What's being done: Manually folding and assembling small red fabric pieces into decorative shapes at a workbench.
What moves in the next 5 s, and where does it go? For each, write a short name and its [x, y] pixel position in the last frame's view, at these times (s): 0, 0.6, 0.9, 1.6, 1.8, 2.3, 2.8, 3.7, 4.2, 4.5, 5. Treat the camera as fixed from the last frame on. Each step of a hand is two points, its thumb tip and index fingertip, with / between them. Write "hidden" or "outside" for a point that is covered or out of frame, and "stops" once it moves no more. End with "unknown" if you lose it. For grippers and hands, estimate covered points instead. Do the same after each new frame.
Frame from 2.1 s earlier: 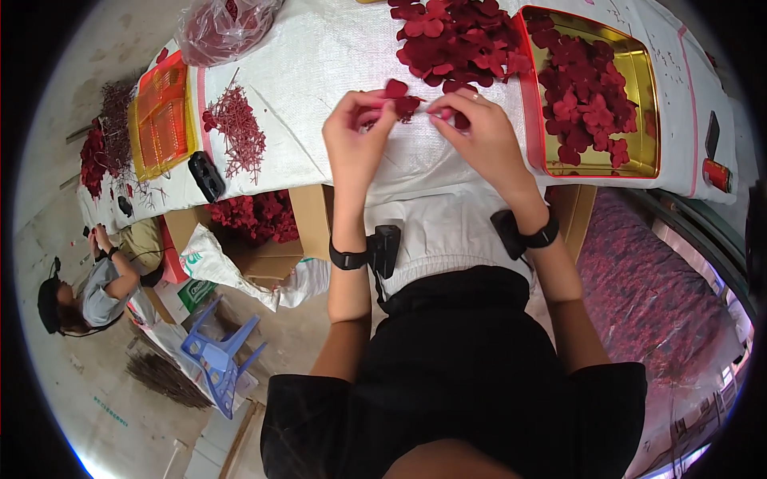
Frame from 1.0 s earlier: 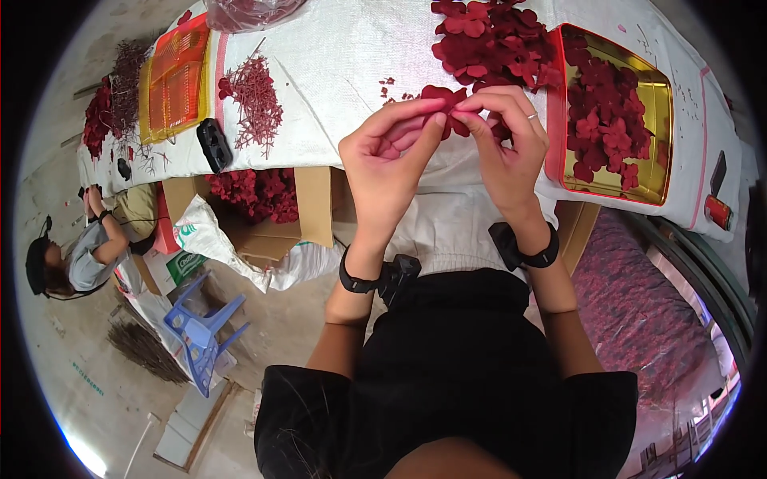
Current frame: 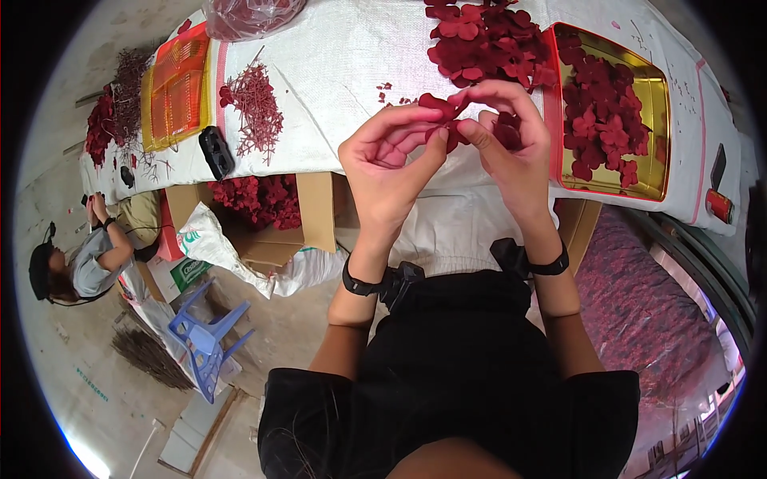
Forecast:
red fabric flower: [446, 119] [438, 125] [453, 166] [482, 214] [492, 223] [496, 231] [495, 230] [533, 161] hidden hidden hidden
red fabric flower: [488, 92] [488, 92] [488, 92] [488, 92] [488, 92] [488, 92] [488, 92] [482, 96] [481, 96] [380, 86] [382, 97]
bunch of red fabric flowers: [507, 131] [521, 161] [536, 186] [555, 210] [565, 222] [575, 230] [581, 238] [532, 162] [508, 147] [473, 124] [471, 121]
left hand: [445, 137]/[432, 109] [447, 145]/[432, 122] [453, 172]/[437, 171] [488, 220]/[459, 227] [484, 235]/[457, 230] [473, 256]/[461, 238] [495, 230]/[425, 237] [484, 114]/[481, 101] [485, 94]/[481, 82] [377, 80]/[369, 75] [373, 98]/[360, 85]
right hand: [459, 126]/[466, 97] [471, 142]/[503, 102] [483, 166]/[519, 143] [505, 183]/[548, 188] [517, 186]/[565, 189] [525, 191]/[577, 195] [523, 200]/[568, 220] [535, 120]/[537, 147] [478, 138]/[486, 140] [457, 125]/[458, 115] [430, 122]/[432, 115]

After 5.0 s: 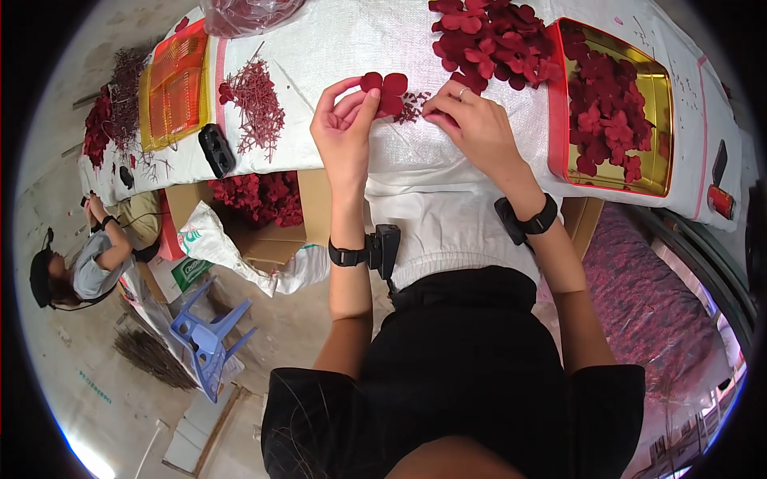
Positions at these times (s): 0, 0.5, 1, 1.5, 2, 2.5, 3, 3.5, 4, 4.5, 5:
red fabric flower: [385, 92] [397, 86] [459, 98] [463, 112] [481, 124] [479, 134] [489, 160] [491, 174] [524, 126] hidden hidden
red fabric flower: hidden hidden hidden hidden [470, 83] [470, 83] [470, 83] [470, 83] [470, 83] [428, 68] [387, 90]
bunch of red fabric flowers: [474, 116] [472, 113] [518, 120] [517, 123] [516, 124] [528, 131] [541, 158] [543, 164] [522, 139] [494, 117] [461, 102]
left hand: [376, 93]/[362, 80] [386, 89]/[369, 72] [447, 108]/[421, 69] [457, 117]/[431, 77] [465, 134]/[426, 71] [465, 139]/[406, 82] [473, 162]/[401, 131] [489, 168]/[409, 168] [446, 88]/[434, 74] [416, 69]/[410, 68] [371, 95]/[364, 94]
right hand: [433, 117]/[434, 110] [440, 110]/[443, 100] [465, 119]/[478, 108] [468, 122]/[480, 112] [471, 129]/[485, 81] [477, 138]/[492, 104] [499, 145]/[498, 139] [501, 159]/[504, 148] [522, 114]/[516, 112] [471, 115]/[467, 109] [436, 101]/[438, 82]

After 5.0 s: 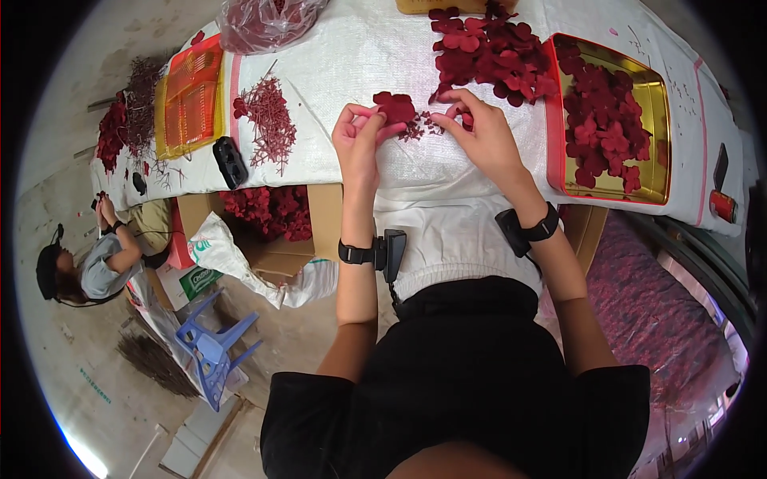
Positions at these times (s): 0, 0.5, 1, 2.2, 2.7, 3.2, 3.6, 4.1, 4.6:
red fabric flower: [394, 108] [389, 119] [412, 120] [439, 124] [446, 131] [454, 137] [459, 150] [470, 164] [470, 166]
bunch of red fabric flowers: [466, 120] [474, 123] [484, 126] [499, 129] [503, 132] [503, 130] [511, 135] [531, 154] [529, 158]
left hand: [379, 113]/[373, 112] [387, 116]/[369, 101] [406, 114]/[400, 106] [424, 128]/[420, 113] [433, 134]/[431, 118] [438, 142]/[437, 121] [443, 156]/[443, 131] [457, 173]/[457, 142] [459, 180]/[455, 155]
right hand: [441, 119]/[444, 101] [449, 119]/[448, 110] [447, 128]/[447, 117] [455, 135]/[455, 123] [459, 133]/[459, 121] [461, 126]/[463, 111] [474, 148]/[475, 135] [488, 162]/[484, 149] [487, 162]/[480, 147]

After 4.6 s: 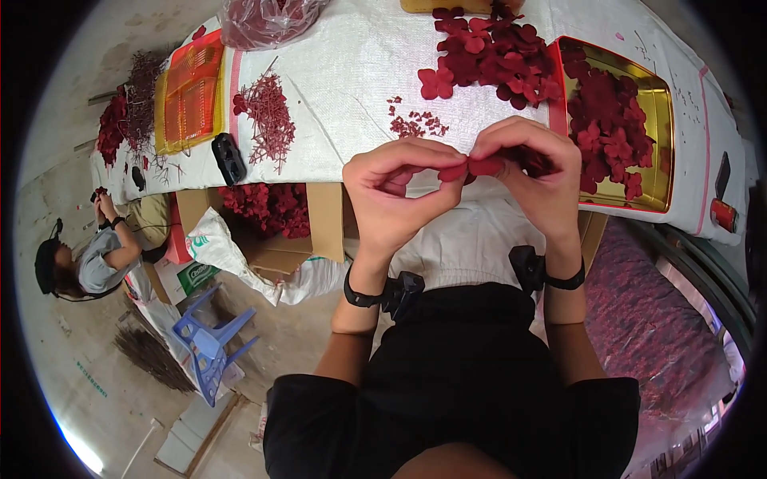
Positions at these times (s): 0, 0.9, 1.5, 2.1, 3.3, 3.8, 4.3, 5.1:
red fabric flower: [467, 169] [494, 209] [502, 216] [499, 216] [495, 205] [473, 178] [481, 192] hidden
bunch of red fabric flowers: [530, 162] [562, 217] [569, 218] [566, 209] [557, 197] [542, 176] [543, 204] [492, 137]
left hand: [457, 182]/[454, 156] [482, 209]/[474, 185] [478, 220]/[479, 193] [486, 231]/[472, 204] [479, 210]/[475, 188] [466, 189]/[457, 159] [474, 195]/[463, 181] [430, 85]/[425, 72]
right hand: [487, 164]/[480, 149] [519, 190]/[511, 184] [523, 194]/[516, 191] [519, 198]/[515, 191] [509, 194]/[511, 185] [492, 173]/[497, 155] [500, 182]/[499, 173] [478, 137]/[472, 133]

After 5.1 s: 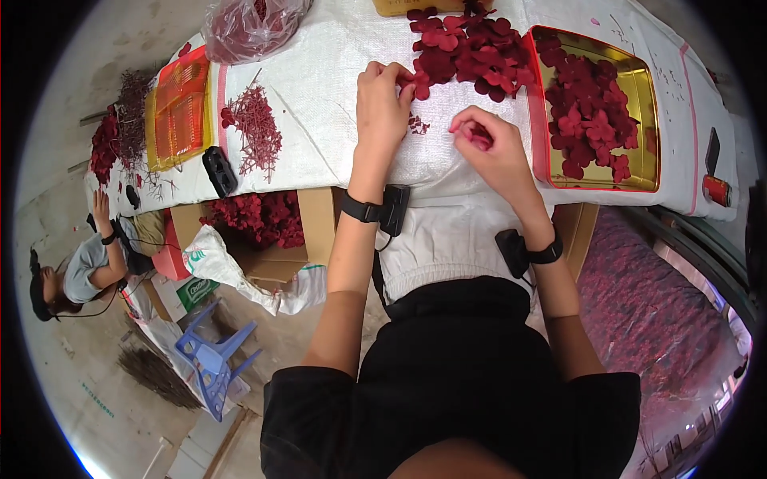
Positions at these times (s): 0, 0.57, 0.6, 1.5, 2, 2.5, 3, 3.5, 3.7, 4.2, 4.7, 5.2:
red fabric flower: [416, 84] [408, 86] [405, 85] [410, 115] [437, 120] [448, 121] [452, 124] [457, 128] [455, 123] [456, 127] [462, 132] [467, 155]
bunch of red fabric flowers: [478, 135] [452, 132] [451, 132] [481, 124] [498, 131] [496, 129] [493, 130] [500, 130] [499, 128] [500, 129] [504, 132] [527, 163]
left hand: [413, 89]/[407, 76] [407, 102]/[399, 91] [405, 105]/[397, 94] [401, 113]/[391, 99] [424, 118]/[397, 93] [435, 122]/[406, 93] [439, 127]/[412, 97] [453, 139]/[426, 94] [456, 139]/[420, 91] [452, 136]/[416, 91] [454, 140]/[421, 97] [459, 160]/[407, 141]
right hand: [464, 137]/[458, 133] [436, 136]/[439, 127] [436, 136]/[439, 127] [455, 120]/[453, 117] [467, 131]/[461, 128] [464, 128]/[469, 109] [461, 126]/[465, 105] [467, 130]/[466, 119] [466, 126]/[468, 118] [467, 128]/[470, 125] [469, 128]/[468, 120] [487, 149]/[483, 142]

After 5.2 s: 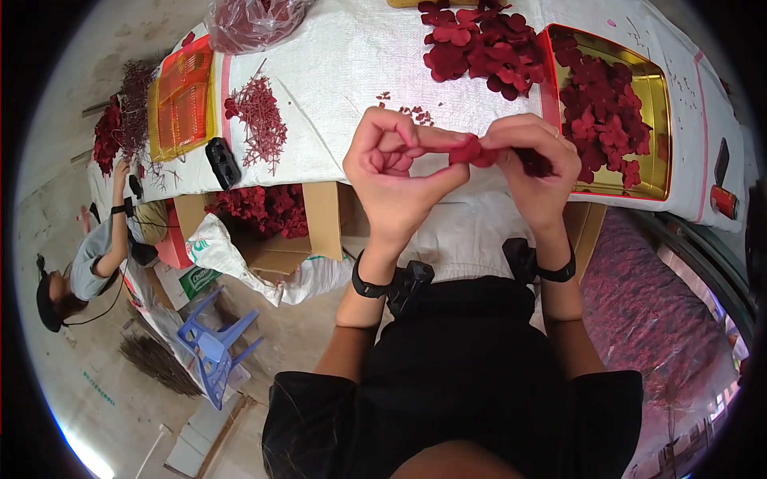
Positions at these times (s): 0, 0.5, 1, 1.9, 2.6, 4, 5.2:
red fabric flower: [473, 152] [490, 192] [491, 212] [473, 195] hidden hidden hidden
red fabric flower: hidden hidden [446, 63] [446, 63] [434, 60] [441, 95] [331, 110]
bunch of red fabric flowers: [535, 162] [554, 196] [564, 206] [555, 195] [490, 130] [512, 116] [401, 85]
left hand: [465, 155]/[412, 136] [490, 201]/[426, 205] [497, 213]/[431, 209] [482, 206]/[419, 197] [429, 64]/[415, 57] [427, 106]/[429, 92] [325, 113]/[325, 108]
right hand: [494, 145]/[490, 138] [511, 175]/[505, 182] [521, 188]/[514, 197] [508, 187]/[510, 188] [466, 125]/[462, 121] [463, 121]/[472, 103] [405, 91]/[397, 84]

